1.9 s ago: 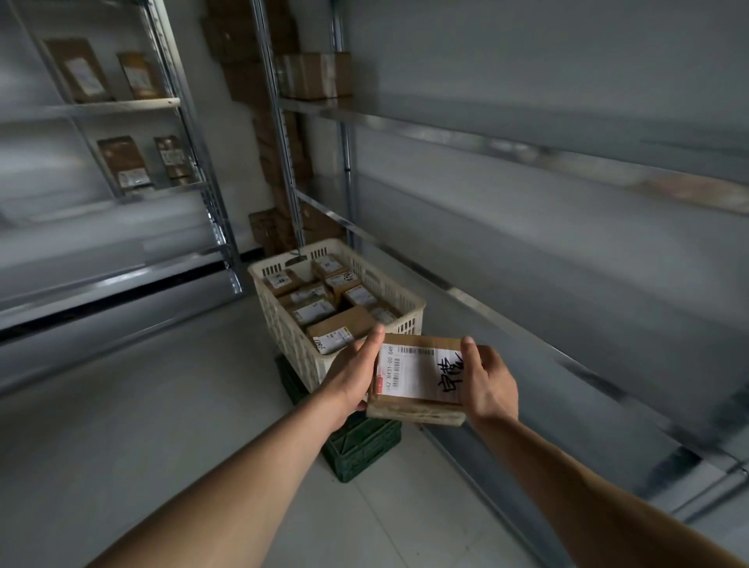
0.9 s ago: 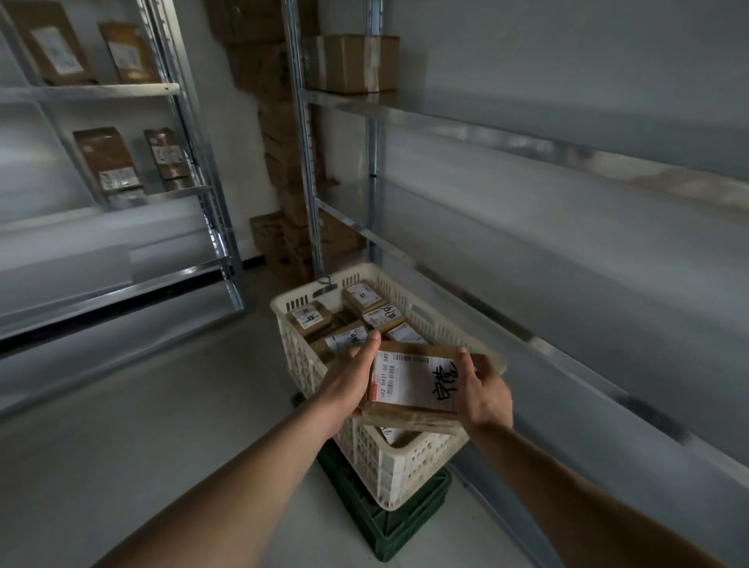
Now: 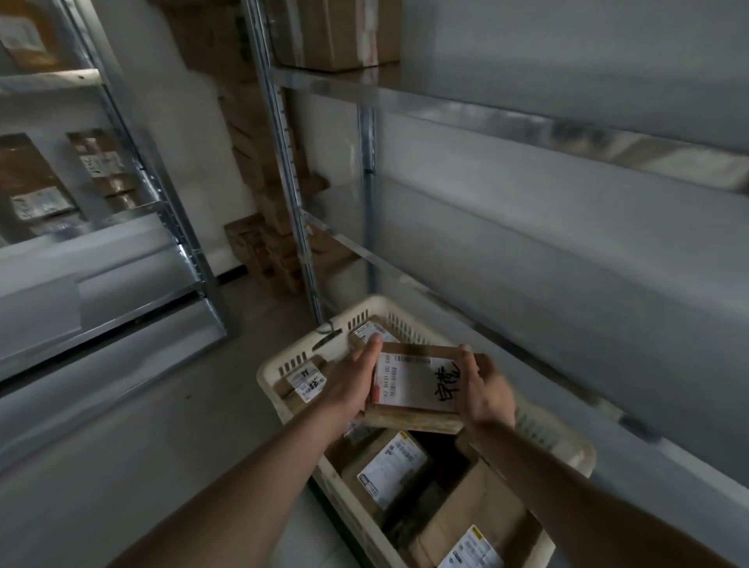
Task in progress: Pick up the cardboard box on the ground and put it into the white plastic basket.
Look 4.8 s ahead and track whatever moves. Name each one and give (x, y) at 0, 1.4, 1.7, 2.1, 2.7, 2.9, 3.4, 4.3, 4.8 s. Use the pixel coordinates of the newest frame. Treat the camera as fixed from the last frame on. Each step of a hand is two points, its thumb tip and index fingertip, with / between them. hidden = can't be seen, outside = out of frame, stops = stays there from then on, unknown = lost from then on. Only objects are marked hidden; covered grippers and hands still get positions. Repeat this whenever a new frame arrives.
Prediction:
small cardboard box with red-marked white label: (418, 385) (331, 291) (333, 304) (332, 310) (336, 322) (338, 325) (343, 335) (346, 341) (340, 325)
left hand: (378, 331)/(391, 375) (350, 279)/(359, 309) (352, 292)/(359, 323) (356, 297)/(357, 319) (361, 323)/(351, 325) (356, 330)/(350, 333) (343, 348)/(345, 326) (336, 348)/(340, 346) (339, 350)/(348, 347)
right hand: (467, 344)/(458, 359) (380, 313)/(376, 333) (375, 325)/(370, 344) (372, 336)/(364, 346) (370, 337)/(367, 355) (370, 343)/(368, 359) (356, 361)/(379, 365) (354, 367)/(383, 354) (358, 355)/(392, 347)

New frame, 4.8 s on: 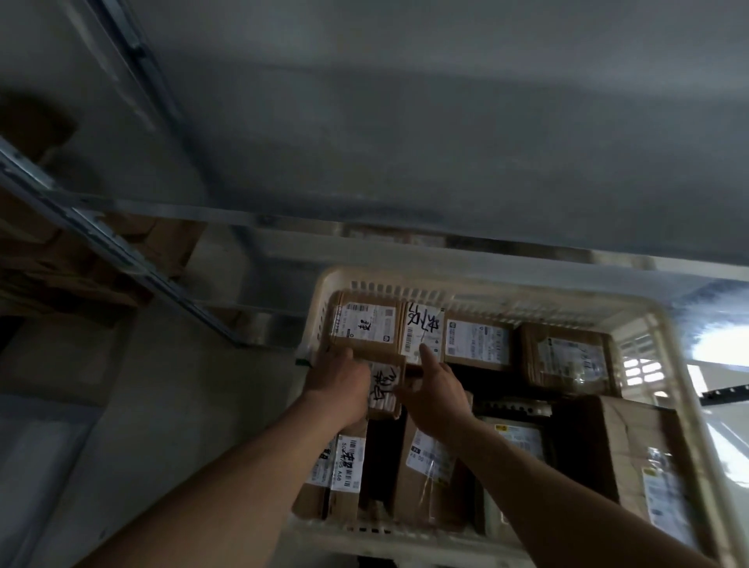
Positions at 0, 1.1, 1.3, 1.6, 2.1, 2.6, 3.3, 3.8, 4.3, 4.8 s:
small cardboard box with red-marked white label: (369, 383) outside hidden hidden hidden hidden hidden hidden hidden hidden
left hand: (359, 395)/(360, 379) outside outside unknown
right hand: (395, 385)/(420, 339) outside outside outside unknown

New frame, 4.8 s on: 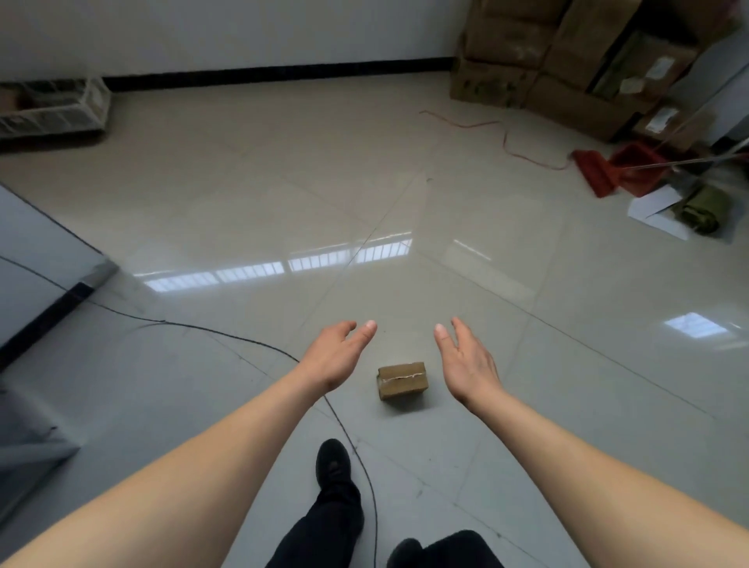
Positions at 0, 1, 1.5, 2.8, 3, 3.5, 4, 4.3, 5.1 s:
taped cardboard box with white label: (403, 381) (403, 381) (397, 382) (323, 333) (275, 333) outside outside hidden hidden
left hand: (373, 320)/(355, 322) (386, 345)/(379, 356) (374, 362)/(379, 375) (276, 321)/(290, 331) (207, 333)/(237, 342) outside unknown
right hand: (439, 325)/(454, 315) (420, 341)/(424, 343) (418, 360)/(418, 373) (350, 283)/(349, 301) (300, 268)/(304, 293) outside/(17, 394) outside unknown

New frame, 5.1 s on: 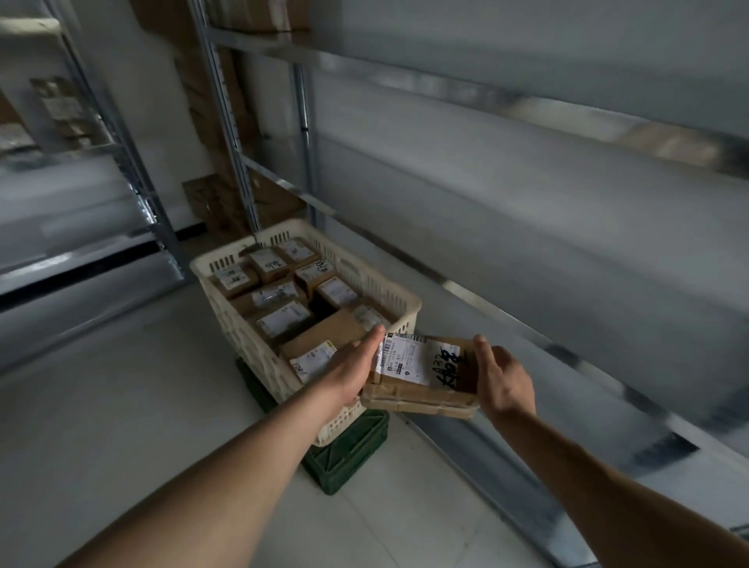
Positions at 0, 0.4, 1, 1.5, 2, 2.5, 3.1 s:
taped cardboard box with white label: (424, 372) (371, 324) (359, 265) (367, 268) (364, 292) stops
left hand: (377, 322)/(396, 354) (333, 283)/(344, 311) (334, 225)/(337, 257) (356, 230)/(356, 250) (363, 261)/(362, 283) stops
right hand: (480, 335)/(470, 360) (421, 295)/(417, 316) (395, 243)/(391, 263) (396, 256)/(396, 267) (381, 283)/(386, 299) (381, 310)/(388, 311) (388, 307)/(391, 306)

